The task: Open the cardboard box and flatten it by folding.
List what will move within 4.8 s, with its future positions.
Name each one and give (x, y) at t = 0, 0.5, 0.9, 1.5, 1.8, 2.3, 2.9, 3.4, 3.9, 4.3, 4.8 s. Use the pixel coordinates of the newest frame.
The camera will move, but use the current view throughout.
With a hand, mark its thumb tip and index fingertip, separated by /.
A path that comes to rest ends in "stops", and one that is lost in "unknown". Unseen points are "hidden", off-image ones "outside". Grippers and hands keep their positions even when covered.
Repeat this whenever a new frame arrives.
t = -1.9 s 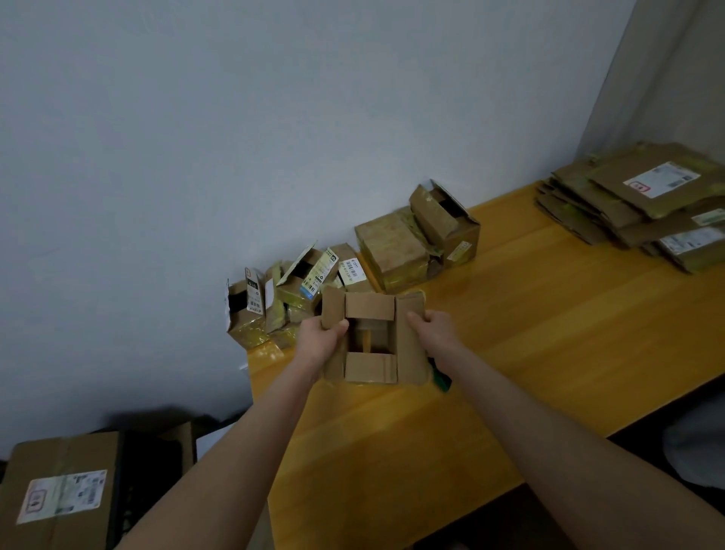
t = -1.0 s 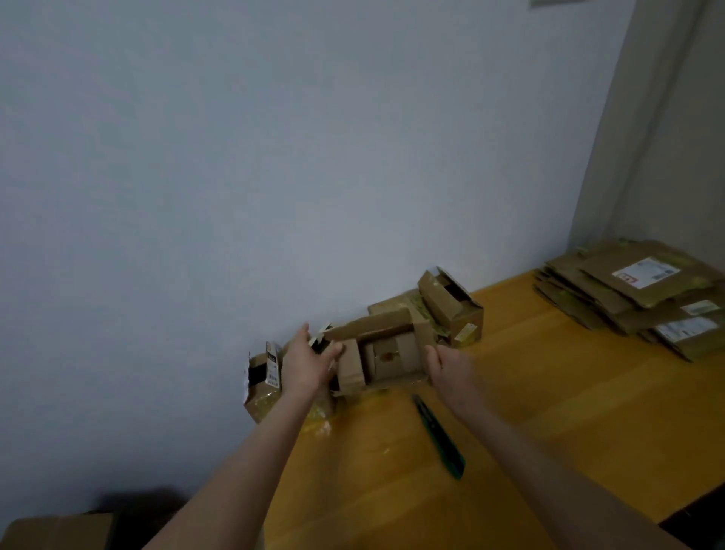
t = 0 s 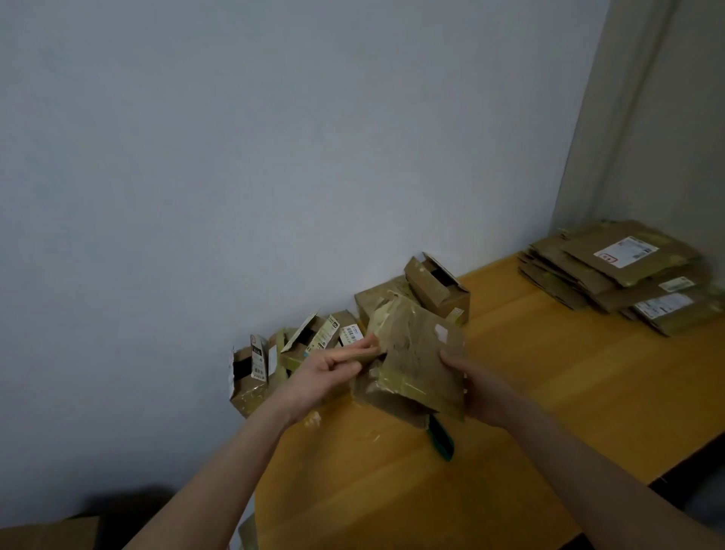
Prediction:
small cardboard box with red-stamped label: (410, 361) (397, 366) (395, 373) (400, 380) (388, 379) (381, 367) (393, 374) (364, 432) (354, 463) stops
left hand: (360, 371)/(377, 352) (368, 345)/(349, 319) (365, 361)/(361, 356) (349, 380)/(372, 375) (344, 372)/(356, 368) (375, 374)/(345, 358) (340, 374)/(351, 379) (337, 440)/(327, 434) (331, 471)/(296, 454) (349, 450)/(338, 428) (355, 461)/(339, 436)
right hand: (434, 355)/(429, 361) (420, 370)/(431, 340) (445, 335)/(424, 354) (414, 359)/(432, 360) (440, 361)/(434, 363) (428, 347)/(419, 334) (452, 346)/(433, 365) (402, 430)/(403, 412) (390, 455)/(394, 412) (349, 448)/(348, 416) (352, 453)/(353, 424)

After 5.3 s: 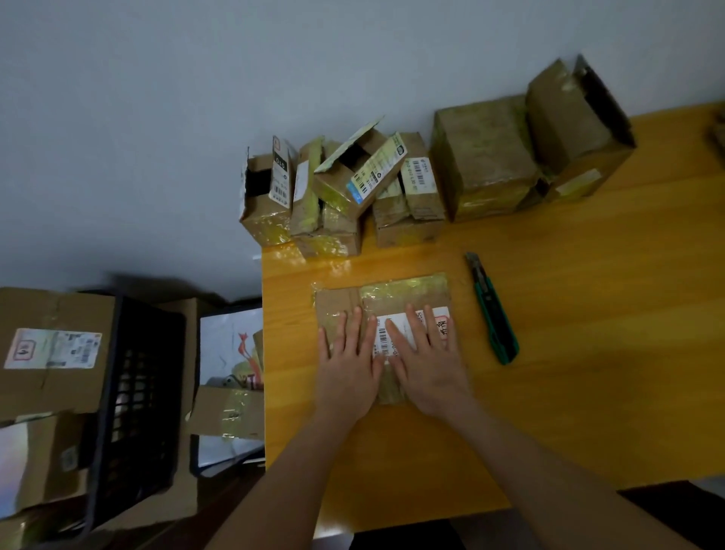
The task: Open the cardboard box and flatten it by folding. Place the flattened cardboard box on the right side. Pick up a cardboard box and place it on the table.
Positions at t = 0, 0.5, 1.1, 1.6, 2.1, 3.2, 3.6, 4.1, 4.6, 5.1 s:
small cardboard box with red-stamped label: (383, 340) (386, 341) (385, 334) (399, 329) (593, 305) outside outside outside stops
taped cardboard box with white shipping label: (578, 132) (578, 132) (578, 132) (578, 132) (578, 132) (578, 132) (578, 132) (578, 132) (573, 127) (606, 127)
left hand: (380, 352)/(367, 317) (381, 353)/(369, 318) (351, 344)/(327, 300) (365, 348)/(342, 329) (580, 314)/(550, 321) outside outside outside (590, 116)/(558, 98) (618, 131)/(581, 138)
right hand: (389, 347)/(391, 320) (390, 355)/(392, 320) (441, 340)/(476, 296) (453, 360)/(460, 350) outside outside outside outside (613, 110)/(628, 115) (706, 136)/(700, 161)

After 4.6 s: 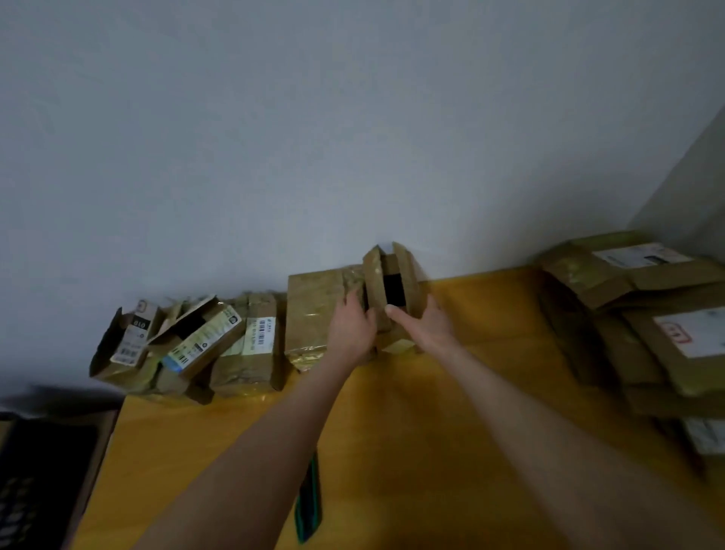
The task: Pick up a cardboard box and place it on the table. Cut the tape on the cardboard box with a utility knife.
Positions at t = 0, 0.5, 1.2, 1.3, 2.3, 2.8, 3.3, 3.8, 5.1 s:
taped cardboard box with white shipping label: (394, 297) (396, 310) (308, 400) (284, 415) (194, 446) (194, 450) (194, 461) (207, 437) (208, 438)
green utility knife: (308, 497) (308, 497) (308, 497) (308, 497) (308, 497) (298, 452) (263, 473) (247, 532) outside
left hand: (373, 305)/(357, 285) (372, 330)/(360, 326) (200, 455)/(215, 419) (174, 462)/(193, 423) (164, 526)/(153, 415) (168, 513)/(165, 407) (144, 523)/(184, 430) (165, 500)/(198, 414) (169, 508)/(197, 416)
right hand: (385, 304)/(428, 295) (434, 342)/(422, 367) (300, 502)/(312, 483) (259, 515)/(287, 492) (184, 501)/(170, 516) (286, 486)/(309, 454) (241, 479)/(261, 462) (223, 523)/(257, 489) outside/(228, 547)

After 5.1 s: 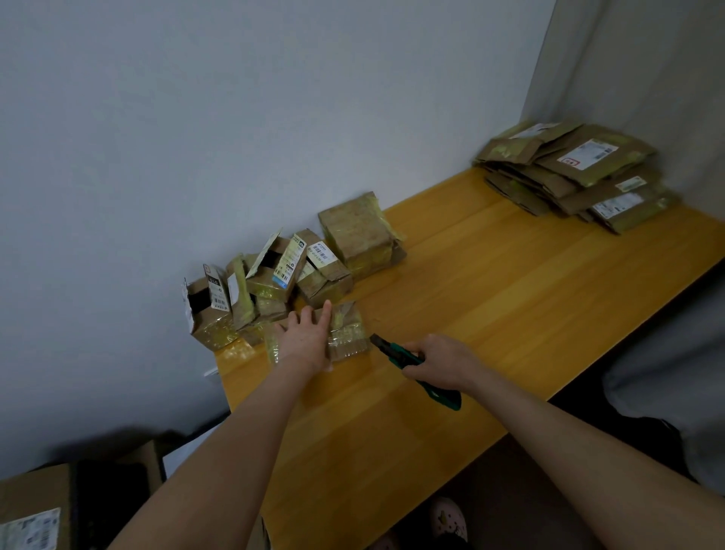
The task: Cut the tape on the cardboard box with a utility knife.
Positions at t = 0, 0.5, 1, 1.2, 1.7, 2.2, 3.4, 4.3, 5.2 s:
taped cardboard box with white shipping label: (321, 336) (346, 342) (334, 341) (332, 341) (329, 344) (327, 346) (302, 362) (300, 351) (299, 352)
green utility knife: (416, 372) (388, 308) (367, 302) (376, 316) (365, 353) (379, 399) (346, 335) (386, 351) (395, 372)
left hand: (334, 366)/(325, 296) (348, 332)/(319, 309) (324, 312)/(307, 289) (316, 313)/(302, 292) (317, 317)/(299, 298) (311, 318)/(293, 301) (311, 372)/(272, 319) (329, 368)/(309, 307) (329, 373)/(311, 308)
right hand: (402, 365)/(398, 351) (380, 307)/(379, 315) (357, 295)/(359, 304) (361, 309)/(370, 315) (348, 340)/(342, 312) (360, 384)/(362, 370) (341, 327)/(339, 334) (370, 342)/(363, 316) (380, 363)/(371, 333)

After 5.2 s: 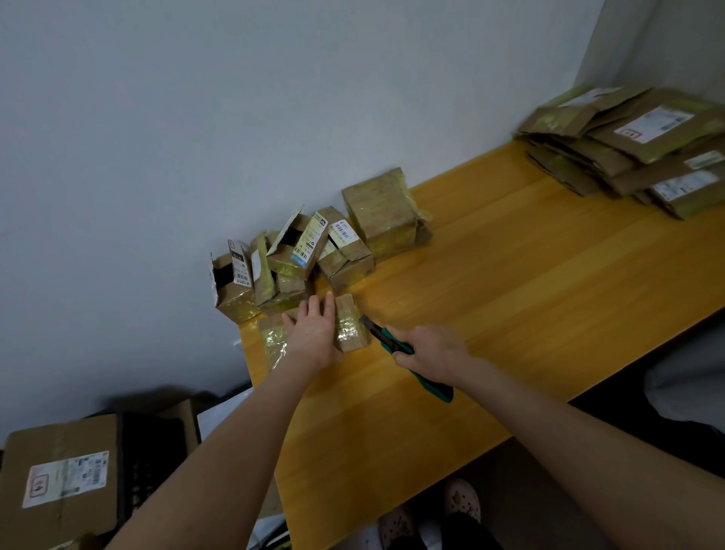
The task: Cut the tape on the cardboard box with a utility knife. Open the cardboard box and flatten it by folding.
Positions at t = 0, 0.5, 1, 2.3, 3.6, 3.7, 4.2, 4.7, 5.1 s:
taped cardboard box with white shipping label: (314, 331) (313, 327) (335, 360) (341, 364) (341, 341) (341, 332) (341, 315) (356, 296) (347, 309)
green utility knife: (407, 358) (415, 359) (395, 307) (364, 343) stops
left hand: (343, 354)/(328, 288) (350, 349)/(325, 286) (347, 345)/(301, 314) (315, 341)/(313, 347) (309, 340)/(311, 348) (313, 333)/(311, 351) (307, 318)/(312, 334) (318, 297)/(310, 321) (331, 286)/(312, 307)
right hand: (393, 348)/(386, 317) (406, 346)/(397, 326) (408, 331)/(412, 311) (360, 336)/(369, 354) (367, 344)/(375, 345) (359, 328)/(380, 319) (384, 315)/(375, 310) (387, 296)/(414, 231) (384, 273)/(396, 274)

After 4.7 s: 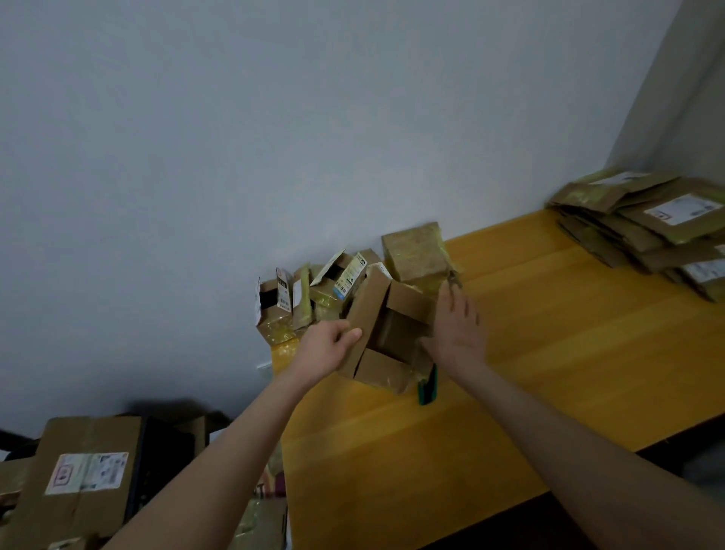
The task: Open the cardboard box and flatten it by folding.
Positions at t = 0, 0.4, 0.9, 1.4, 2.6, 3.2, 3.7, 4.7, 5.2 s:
taped cardboard box with white shipping label: (391, 331) (382, 342) (372, 308) (394, 317) (390, 340) (392, 332) (400, 324) (337, 405) (356, 407)
left hand: (358, 327)/(347, 348) (371, 318)/(354, 334) (334, 317)/(291, 308) (327, 321)/(337, 324) (359, 335)/(358, 341) (350, 310)/(338, 311) (345, 338)/(351, 315) (294, 400)/(281, 392) (317, 405)/(290, 392)
right hand: (418, 336)/(450, 280) (419, 314)/(430, 317) (426, 301)/(435, 317) (466, 308)/(456, 309) (427, 314)/(432, 334) (448, 321)/(437, 322) (446, 319)/(438, 319) (405, 398)/(417, 376) (383, 392)/(390, 356)

